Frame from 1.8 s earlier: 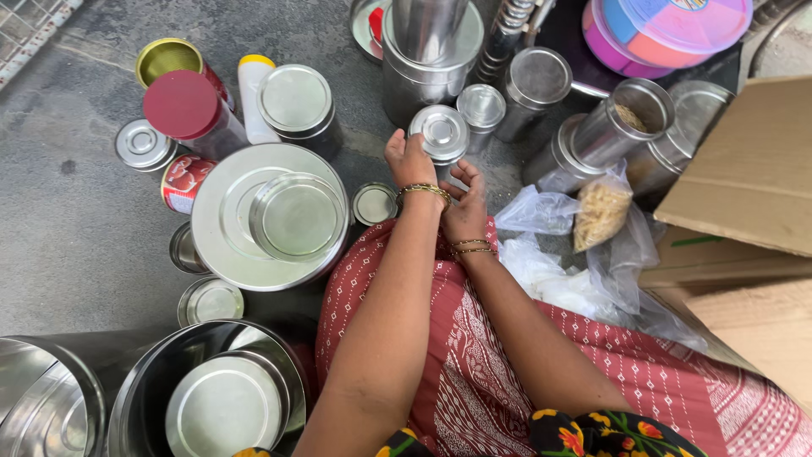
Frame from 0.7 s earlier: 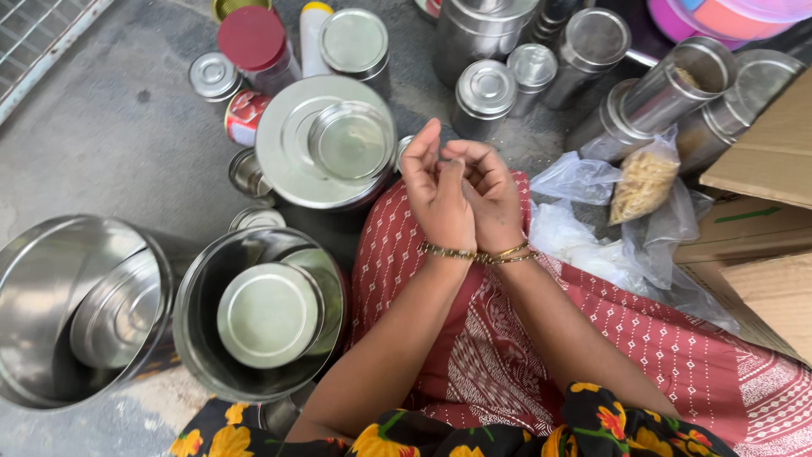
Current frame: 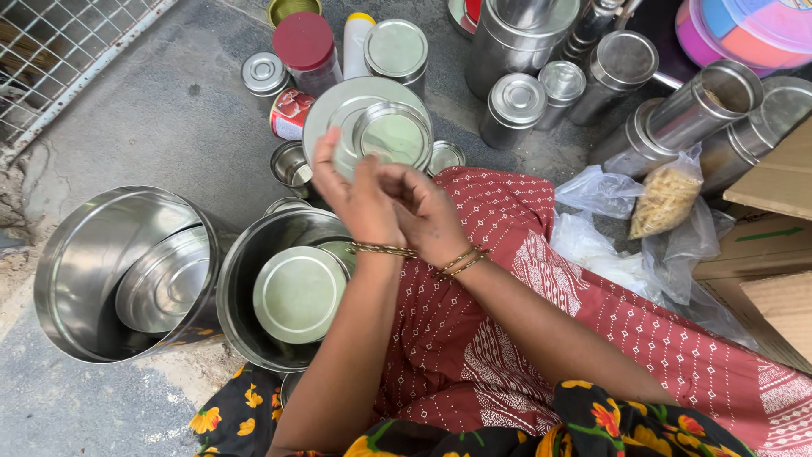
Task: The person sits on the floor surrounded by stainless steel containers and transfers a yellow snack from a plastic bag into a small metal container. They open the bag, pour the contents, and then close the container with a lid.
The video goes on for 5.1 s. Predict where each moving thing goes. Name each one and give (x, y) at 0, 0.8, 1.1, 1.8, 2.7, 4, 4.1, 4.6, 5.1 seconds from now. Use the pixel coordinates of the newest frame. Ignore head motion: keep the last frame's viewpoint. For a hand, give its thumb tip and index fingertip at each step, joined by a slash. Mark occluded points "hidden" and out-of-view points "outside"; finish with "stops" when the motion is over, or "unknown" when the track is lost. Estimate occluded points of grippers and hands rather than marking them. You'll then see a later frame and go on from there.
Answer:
large lidded steel drum: (367, 137) (429, 106) (443, 109) stops
small open steel cup: (292, 165) (292, 165) (292, 165) (302, 168) (359, 135) (633, 219) (632, 221) (623, 227) (625, 228)
plastic bag of yellow snack: (666, 197) (666, 197) (666, 197) (666, 197) (666, 197) (666, 197) (666, 197) (673, 204) (662, 221)
left hand: (367, 158)/(335, 131) (391, 128)/(394, 122) (369, 111)/(380, 122) (299, 158)/(290, 174) (347, 170)/(335, 126) (622, 250)/(628, 185) (619, 252)/(628, 188) (610, 258)/(618, 195) (623, 263)/(621, 194)
right hand: (383, 202)/(376, 172) (402, 177)/(398, 148) (383, 163)/(376, 137) (333, 183)/(312, 174) (377, 182)/(377, 174) (660, 251)/(660, 233) (688, 244)/(683, 224) (663, 220)/(685, 194) (693, 212)/(717, 212)

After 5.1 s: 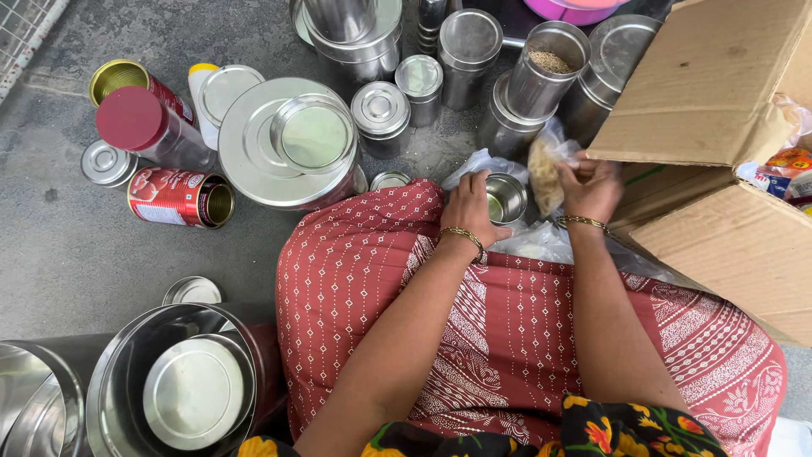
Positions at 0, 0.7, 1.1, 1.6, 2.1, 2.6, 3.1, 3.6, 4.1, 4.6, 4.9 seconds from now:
small open steel cup: (504, 198) (503, 195) (474, 168) (452, 160) (449, 157) (439, 150) stops
plastic bag of yellow snack: (547, 173) (542, 179) (540, 192) (504, 183) (495, 173) (488, 160) stops
left hand: (509, 234)/(486, 169) (509, 228)/(484, 165) (488, 198)/(451, 145) (471, 187)/(424, 142) (470, 196)/(449, 154) (438, 193)/(437, 158) (242, 328)/(214, 285) (214, 405)/(130, 353) (219, 416)/(133, 340) (173, 421)/(123, 396) outside
right hand: (559, 162)/(579, 156) (570, 165)/(575, 163) (571, 167)/(574, 166) (527, 174)/(531, 171) (512, 178)/(513, 171) (442, 192)/(440, 178) (237, 324)/(209, 307) (202, 407)/(149, 361) (231, 363)/(172, 333) (185, 384)/(152, 366) outside

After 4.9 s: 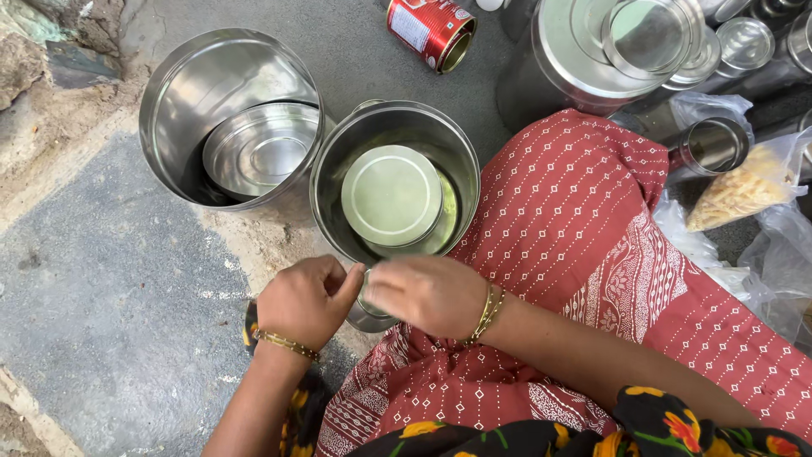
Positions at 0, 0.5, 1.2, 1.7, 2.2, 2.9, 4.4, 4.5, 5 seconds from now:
tall open steel canister: (370, 306) (376, 306) (397, 324) (703, 51) (698, 6) (694, 25) stops
medium wide steel canister: (395, 201) (395, 201) (395, 201) (395, 201) (395, 201) (392, 207) (765, 196) outside (764, 282)
round steel canister lid: (392, 194) (392, 194) (392, 194) (392, 194) (392, 194) (391, 205) (779, 198) outside (775, 280)
left hand: (361, 268)/(338, 285) (348, 289)/(343, 292) (371, 270)/(369, 250) (640, 139)/(660, 70) (601, 126)/(603, 86) (394, 192)/(354, 161) (796, 151)/(782, 92) outside (799, 219)/(757, 212)
right hand: (385, 306)/(374, 295) (412, 314)/(408, 313) (447, 351)/(453, 344) (664, 119)/(683, 130) (688, 32)/(709, 6) (433, 213)/(418, 159) (652, 285)/outside (713, 284)/outside (751, 337)/outside

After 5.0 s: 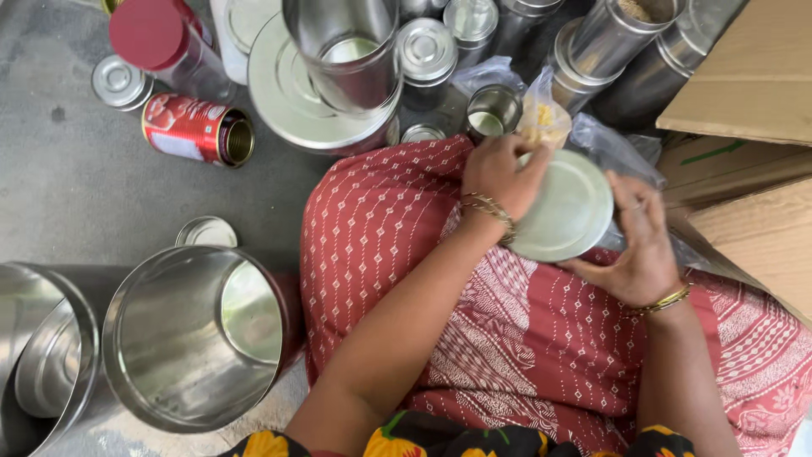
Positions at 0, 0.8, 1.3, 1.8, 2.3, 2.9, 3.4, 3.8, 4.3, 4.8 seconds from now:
medium wide steel canister: (553, 208) (554, 225) (549, 241) (556, 233) (553, 224) (541, 226) (557, 219) (560, 216) (559, 215) (575, 216)
round steel canister lid: (557, 204) (555, 221) (553, 242) (546, 268) (691, 211) (628, 209) (561, 215) (561, 213) (561, 211) (579, 211)
left hand: (548, 144)/(526, 147) (565, 163)/(558, 173) (575, 177)/(575, 181) (578, 193)/(578, 185) (551, 191)/(564, 171) (559, 176)/(562, 164) (547, 157)/(559, 151) (565, 183)/(559, 151) (566, 182)/(562, 156) (570, 180)/(576, 154)
right hand: (566, 259)/(612, 167) (580, 264)/(592, 185) (579, 196)/(587, 200) (536, 290)/(564, 274) (707, 213)/(721, 211) (694, 194)/(675, 181) (621, 191)/(604, 183) (616, 192)/(608, 181) (604, 191)/(603, 176) (631, 189)/(630, 173)

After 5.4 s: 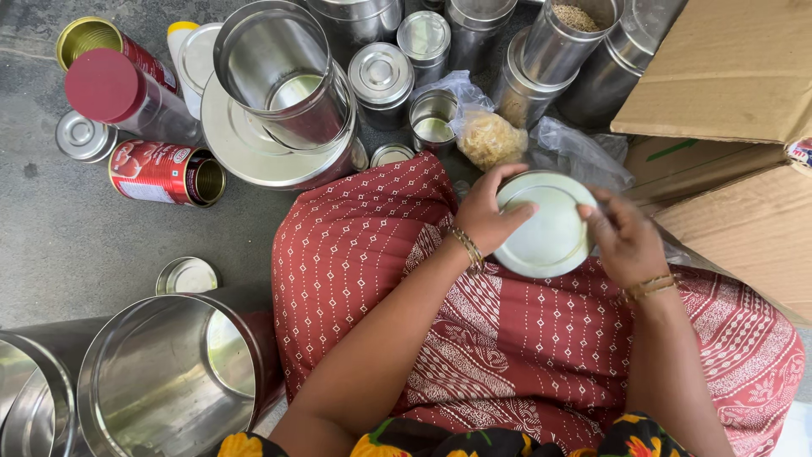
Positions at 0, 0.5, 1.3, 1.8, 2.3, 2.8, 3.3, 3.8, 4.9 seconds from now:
plastic bag of yellow snack: (490, 137) (490, 137) (490, 137) (490, 137) (490, 137) (490, 137) (490, 137) (490, 137) (506, 132)
tall open steel canister: (280, 74) (280, 74) (280, 74) (280, 74) (280, 74) (268, 64) (505, 132) (516, 196) (482, 229)
medium wide steel canister: (540, 228) (563, 209) (589, 161) (583, 150) (595, 142) stops
round steel canister lid: (544, 225) (569, 207) (601, 153) (603, 140) (622, 129) stops
left hand: (535, 207)/(521, 167) (538, 229)/(530, 155) (555, 216)/(565, 146) (534, 203)/(567, 146) (416, 134)/(387, 110) (324, 97)/(289, 112) (500, 189)/(468, 170) (515, 237)/(500, 213) (528, 169)/(519, 138)
right hand: (584, 209)/(587, 191) (594, 217)/(619, 179) (636, 171)/(662, 132) (588, 170)/(674, 121) (598, 180)/(648, 131) (588, 173)/(642, 128) (587, 179)/(612, 149) (553, 198)/(548, 165) (533, 184)/(542, 148)

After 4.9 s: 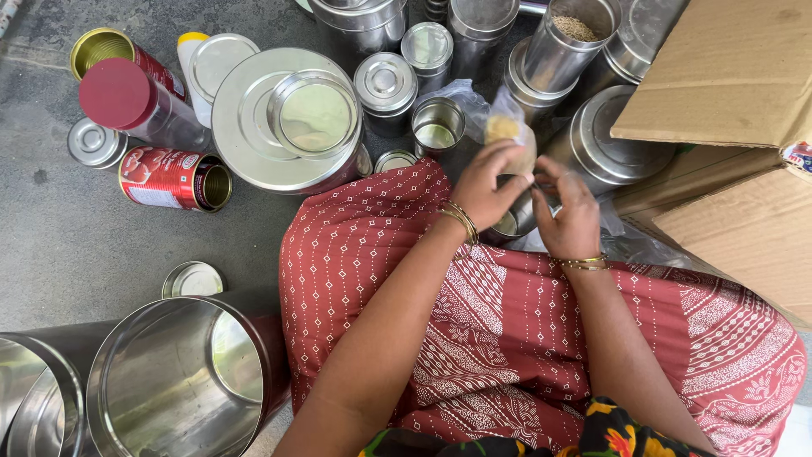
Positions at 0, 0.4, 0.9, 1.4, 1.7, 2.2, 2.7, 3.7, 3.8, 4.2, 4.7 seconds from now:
plastic bag of yellow snack: (510, 142) (523, 154) (534, 139) (466, 143) stops
left hand: (528, 178)/(519, 148) (537, 203)/(547, 190) (490, 152)/(504, 172) (437, 136)/(467, 123) (448, 142)/(455, 124) (465, 149)/(456, 129) (449, 139)/(454, 126) (433, 136)/(450, 125) stops
right hand: (534, 193)/(542, 158) (543, 190)/(541, 152) (563, 151)/(573, 147) (516, 206)/(524, 205) (522, 203)/(519, 172) (539, 192)/(506, 170) (526, 187)/(513, 172) (525, 201)/(515, 170) (524, 194)/(517, 168) (513, 190)/(506, 176) (518, 194)/(511, 182)

